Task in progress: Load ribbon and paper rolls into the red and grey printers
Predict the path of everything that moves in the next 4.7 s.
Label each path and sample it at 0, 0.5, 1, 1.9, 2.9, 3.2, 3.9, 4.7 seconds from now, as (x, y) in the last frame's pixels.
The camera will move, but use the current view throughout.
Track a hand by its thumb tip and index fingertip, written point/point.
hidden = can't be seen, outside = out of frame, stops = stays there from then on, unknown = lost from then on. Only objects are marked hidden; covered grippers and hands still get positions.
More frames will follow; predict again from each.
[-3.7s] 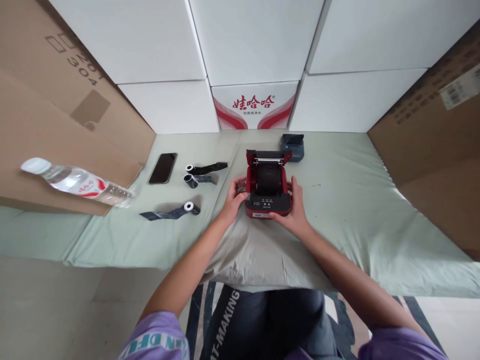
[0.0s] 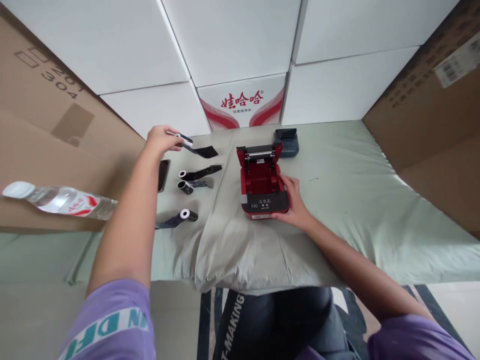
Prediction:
roll with curled black strip: (187, 143) (191, 158) stops
roll with scratched black strip: (194, 175) (194, 175) (211, 172) (251, 165) (262, 174) (265, 178) (260, 173) (268, 200)
left hand: (184, 142)/(179, 136) (190, 155)/(180, 154) unknown
right hand: (269, 219)/(280, 172) (269, 221)/(279, 172) (269, 220)/(279, 171) (268, 221)/(279, 172) (268, 221)/(276, 173) (268, 221)/(275, 175) (269, 220)/(279, 172) (289, 152)/(279, 140)

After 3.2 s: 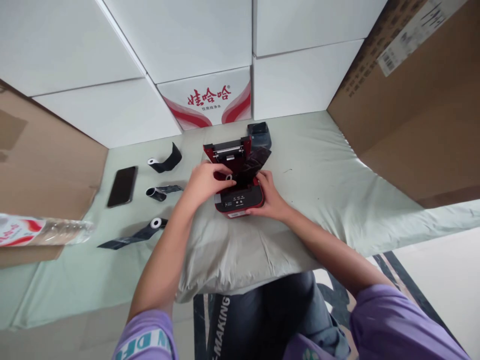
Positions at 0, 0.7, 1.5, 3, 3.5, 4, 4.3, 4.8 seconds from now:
red and black printer: (238, 188) (238, 185) (235, 181) (238, 188) (239, 188) (238, 186) (229, 172) (217, 140)
roll with scratched black strip: (238, 174) (233, 170) (242, 195) (240, 184) (240, 184) (240, 184) hidden hidden
left hand: (234, 181)/(230, 177) (233, 181)/(229, 183) (233, 204)/(239, 202) (221, 185)/(214, 163) (220, 194)/(213, 162) (220, 201)/(212, 170) (231, 200)/(209, 165) (217, 145)/(204, 132)
right hand: (244, 218)/(248, 170) (245, 216)/(250, 167) (255, 145)/(247, 135) (249, 174)/(247, 153) (249, 175)/(249, 152) (252, 190)/(252, 156) (237, 201)/(242, 154) (222, 157)/(223, 131)

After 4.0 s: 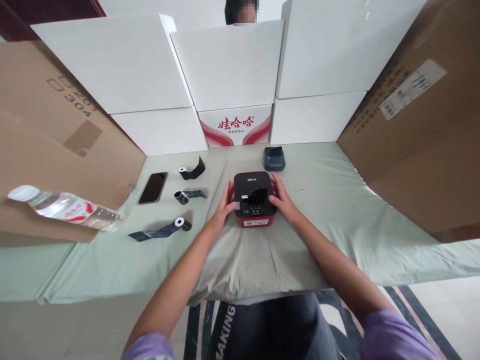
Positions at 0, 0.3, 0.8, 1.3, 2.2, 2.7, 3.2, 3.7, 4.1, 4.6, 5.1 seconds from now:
red and black printer: (254, 198) (248, 184) (239, 157) stops
small grey printer: (274, 159) (274, 159) (274, 159) (272, 158) (256, 196) (255, 198) (255, 197) (256, 197) (256, 197) (256, 196) (254, 200)
left hand: (238, 208)/(232, 182) (248, 209)/(230, 177) (238, 162)/(228, 151) (228, 175)/(225, 179) (242, 187)/(246, 187) (241, 190)/(245, 189) (242, 192)/(244, 190) (242, 192)/(243, 184) (242, 192)/(244, 184) (237, 193)/(245, 188) (246, 192)/(247, 180)
right hand: (267, 202)/(269, 174) (253, 210)/(261, 171) (241, 173)/(245, 151) (264, 165)/(285, 151) (249, 210)/(268, 183) (249, 213)/(266, 184) (249, 213)/(267, 182) stops

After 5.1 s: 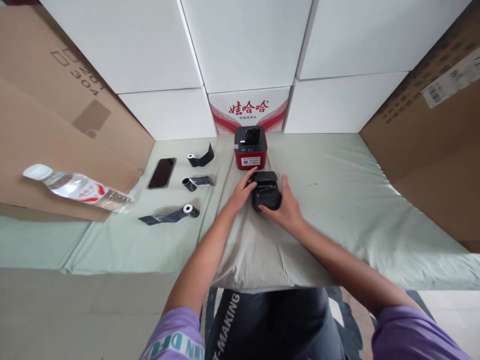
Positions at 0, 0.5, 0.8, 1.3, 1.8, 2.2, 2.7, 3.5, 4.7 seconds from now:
white paper roll with dark strip: hidden (260, 186) (261, 186) (262, 184) (216, 155) (201, 169) stops
roll with long dark strip: (181, 212) (181, 212) (181, 212) (181, 212) (181, 212) (181, 212) (181, 212) (261, 190) (263, 196)
left hand: (256, 183)/(258, 171) (253, 179)/(254, 183) (257, 188)/(258, 185) (261, 188)/(258, 185) (219, 160)/(216, 147) (201, 171)/(198, 168) (191, 201)/(189, 192) (262, 184)/(257, 178) (261, 212)/(260, 192)
right hand: (260, 206)/(283, 173) (264, 204)/(275, 176) (266, 202)/(276, 176) (264, 202)/(273, 177) (264, 201)/(272, 178) (264, 200)/(272, 178) (264, 200)/(271, 178) (281, 186)/(285, 176) (272, 168)/(265, 164)

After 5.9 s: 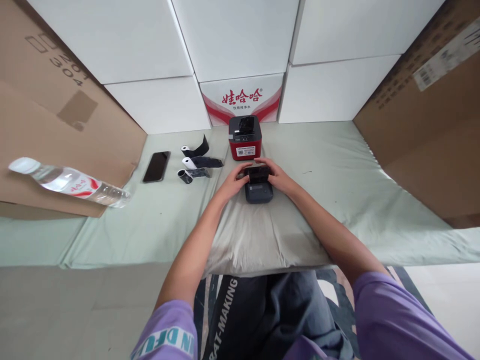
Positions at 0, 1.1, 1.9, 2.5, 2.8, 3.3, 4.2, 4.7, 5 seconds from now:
left hand: (252, 175)/(253, 163) (250, 174)/(250, 163) (250, 174)/(252, 166) (251, 168)/(253, 167) (253, 171)/(253, 161) (252, 173)/(255, 164) (244, 174)/(245, 173) (243, 181)/(245, 184) (243, 182)/(245, 184)
right hand: (258, 175)/(253, 161) (263, 167)/(260, 165) (262, 168)/(258, 168) (262, 165)/(258, 165) (260, 168)/(256, 165) (261, 169)/(256, 167) (259, 173)/(256, 169) stops

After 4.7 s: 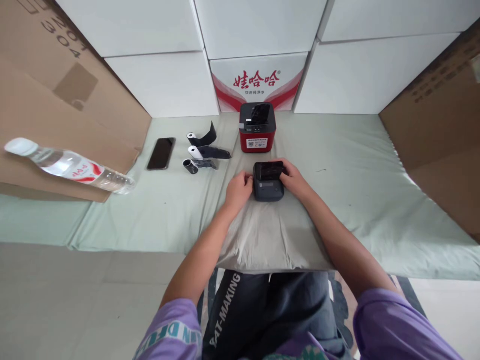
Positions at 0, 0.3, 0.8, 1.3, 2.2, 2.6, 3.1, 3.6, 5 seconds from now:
red and black printer: (257, 128) (257, 128) (257, 128) (257, 128) (257, 128) (257, 128) (257, 128) (258, 127) (265, 176)
small grey printer: (268, 182) (269, 182) (268, 182) (268, 182) (270, 178) (290, 154) (297, 133) stops
left hand: (252, 177)/(253, 180) (252, 178)/(254, 180) (250, 179)/(254, 178) (249, 178)/(254, 175) (253, 178)/(255, 179) (257, 183)/(260, 183) (256, 180)/(258, 180) (243, 128)/(240, 125) (249, 195)/(245, 181)
right hand: (271, 169)/(267, 164) (271, 170)/(267, 165) (270, 169)/(267, 164) (271, 168)/(267, 164) (258, 193)/(286, 168) (275, 166)/(307, 139) (285, 141)/(315, 124) (253, 137)/(275, 120) (270, 195)/(286, 171)

